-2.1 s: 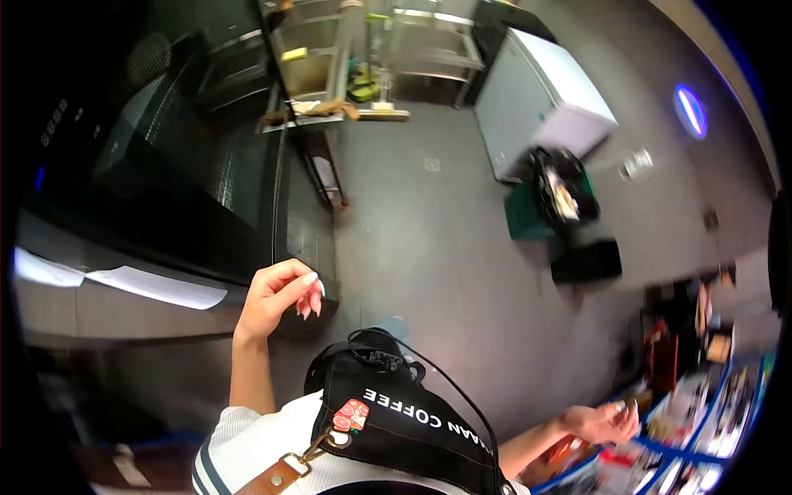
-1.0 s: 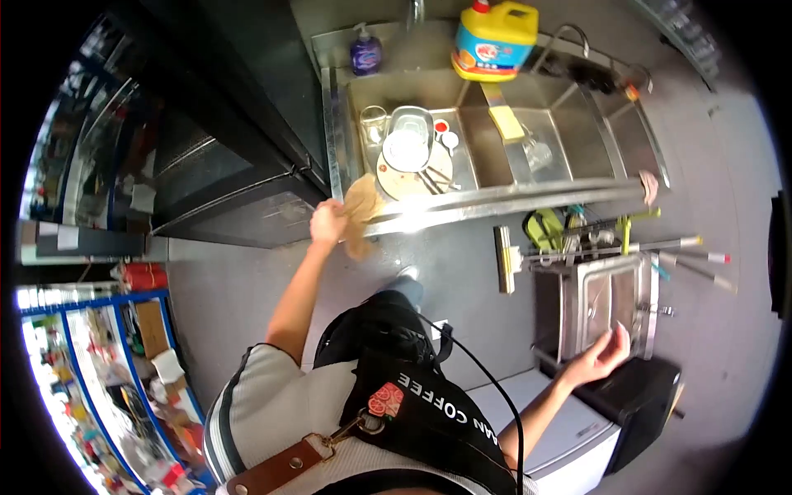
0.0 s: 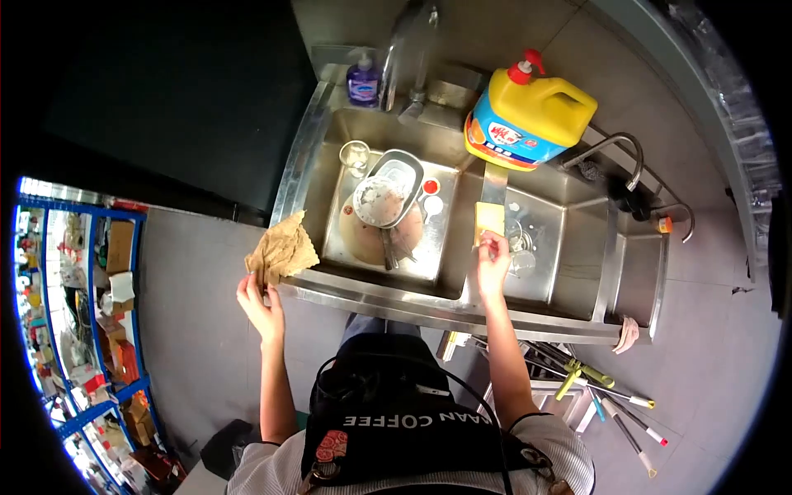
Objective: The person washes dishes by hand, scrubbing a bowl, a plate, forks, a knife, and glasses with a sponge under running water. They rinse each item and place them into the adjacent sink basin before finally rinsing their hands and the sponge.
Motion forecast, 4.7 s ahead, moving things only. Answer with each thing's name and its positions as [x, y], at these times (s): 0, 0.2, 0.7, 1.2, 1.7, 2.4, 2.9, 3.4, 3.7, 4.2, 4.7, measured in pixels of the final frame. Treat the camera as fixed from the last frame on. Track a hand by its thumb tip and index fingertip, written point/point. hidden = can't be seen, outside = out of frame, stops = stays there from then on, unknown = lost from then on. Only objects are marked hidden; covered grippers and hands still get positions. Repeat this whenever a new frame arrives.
yellow and green sponge: [490, 220] [487, 218] [488, 218] [497, 238] [456, 235] [426, 218] [427, 219] [419, 213] stops
left hand: [268, 287]/[254, 274] [284, 298]/[277, 287] [275, 287]/[272, 279] [296, 270]/[297, 261] [309, 257]/[309, 251] [420, 115]/[417, 110] [417, 115]/[416, 111] stops
right hand: [483, 244]/[486, 236] [474, 232]/[500, 216] [481, 227]/[498, 210] [516, 235]/[501, 226] [456, 230]/[457, 218] [430, 208]/[424, 202] [431, 208]/[426, 202] [421, 203]/[415, 196] [426, 205]/[421, 198] [426, 206]/[421, 200] unknown

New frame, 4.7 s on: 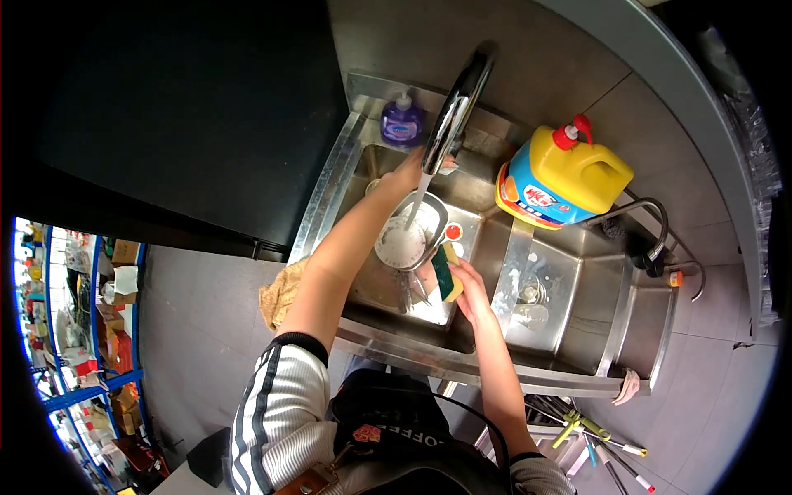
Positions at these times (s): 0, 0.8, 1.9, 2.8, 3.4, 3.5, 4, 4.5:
yellow and green sponge: [443, 266] [438, 260] [411, 215] [400, 200] [407, 214] [406, 214] [398, 195] [424, 235]
left hand: [447, 167]/[448, 159] [406, 170]/[407, 162] [354, 263]/[359, 256] [322, 271]/[329, 267] [334, 275]/[340, 272] [336, 271]/[343, 267] [338, 277]/[344, 274] [425, 190]/[426, 193]

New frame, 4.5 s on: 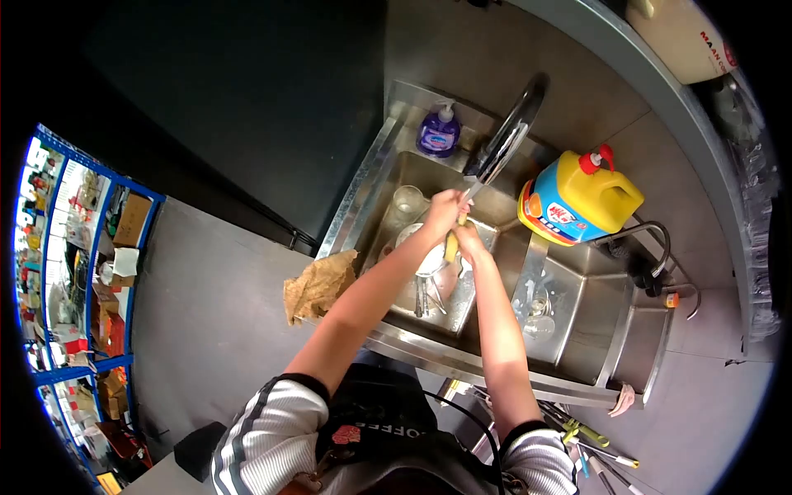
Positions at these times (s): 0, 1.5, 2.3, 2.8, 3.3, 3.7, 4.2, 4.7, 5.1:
yellow and green sponge: [453, 241] [436, 207] [436, 211] [451, 227] [451, 236] [440, 230] [437, 228] [444, 205] [442, 228]
left hand: [462, 199]/[463, 202] [411, 186]/[412, 199] [391, 213]/[393, 224] [439, 194]/[440, 189] [489, 179]/[489, 177] [489, 178]/[489, 176] [479, 171]/[484, 167] [407, 190]/[413, 195] [391, 210]/[400, 214]
right hand: [449, 220]/[448, 214] [438, 221]/[433, 209] [450, 191]/[432, 192] [451, 213]/[450, 203] [467, 222]/[452, 217] [457, 216]/[441, 211] [454, 212]/[437, 210] [446, 188]/[441, 198] [451, 206]/[440, 204]

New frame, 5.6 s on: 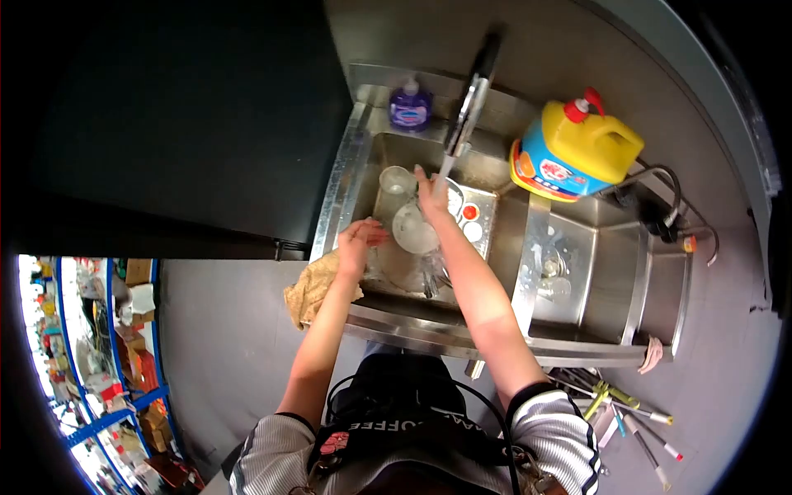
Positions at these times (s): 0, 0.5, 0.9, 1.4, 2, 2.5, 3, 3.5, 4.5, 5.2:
yellow and green sponge: [432, 189] [434, 194] [438, 193] [423, 187] [427, 199] [464, 216] [418, 177] [427, 210] [418, 205] [427, 210]
left hand: [368, 220]/[379, 223] [366, 229]/[377, 234] [357, 236]/[367, 240] [357, 238]/[366, 243] [395, 216]/[400, 216] [446, 167]/[449, 179] [371, 225]/[376, 226] [382, 241]/[387, 243] [381, 247]/[385, 249] [395, 245]/[401, 250]
right hand: [419, 175]/[417, 178] [448, 182]/[429, 175] [456, 186]/[434, 177] [437, 165]/[419, 164] [434, 174]/[427, 180] [482, 204]/[462, 196] [407, 169]/[410, 179] [435, 181]/[422, 185] [430, 179]/[420, 179] [441, 195]/[425, 190]

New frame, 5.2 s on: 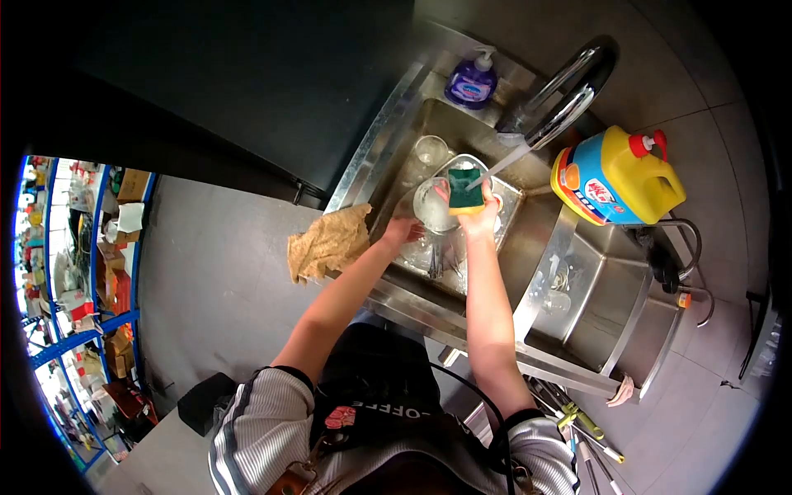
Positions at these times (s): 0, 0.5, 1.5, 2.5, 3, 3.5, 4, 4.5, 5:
yellow and green sponge: [465, 191] [455, 183] [463, 175] [484, 204] [462, 171] [473, 205] [465, 201] [463, 194] [460, 191]
left hand: [419, 217]/[422, 224] [413, 222]/[419, 227] [411, 222]/[417, 229] [487, 159]/[484, 170] [464, 150]/[466, 146] [523, 140]/[516, 133] [528, 144]/[525, 135] [515, 138]/[513, 132] [522, 139]/[520, 135]
right hand: [484, 180]/[470, 170] [462, 157]/[458, 155] [473, 152]/[465, 158] [500, 196]/[489, 188] [473, 151]/[467, 156] [486, 183]/[471, 188] [478, 180]/[462, 182] [478, 172]/[462, 175] [476, 168]/[458, 172]

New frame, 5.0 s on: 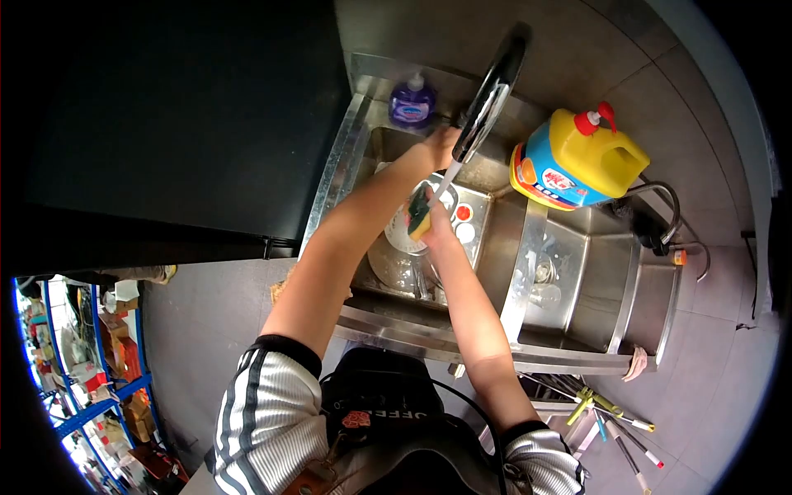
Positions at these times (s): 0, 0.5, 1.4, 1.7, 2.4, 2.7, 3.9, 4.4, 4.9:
yellow and green sponge: [418, 213] [418, 212] [424, 219] [413, 198] [422, 209] [439, 235] [460, 271] stops
small white bowl: [405, 229] [405, 229] [405, 229] [405, 229] [405, 229] [409, 227] [445, 218] [460, 220] [461, 217]
left hand: [470, 147]/[467, 143] [471, 149]/[467, 141] [468, 148]/[464, 139] [399, 165]/[399, 161] [391, 247]/[387, 245] [393, 232]/[384, 231] [427, 216]/[427, 207] [445, 202]/[440, 197] [437, 198]/[439, 206]
right hand: [430, 187]/[413, 195] [429, 189]/[413, 189] [428, 187]/[420, 189] [412, 182]/[416, 186] [420, 177]/[417, 186] [433, 211]/[433, 214] [458, 236]/[453, 245] [464, 239]/[458, 237] [465, 240]/[459, 242]

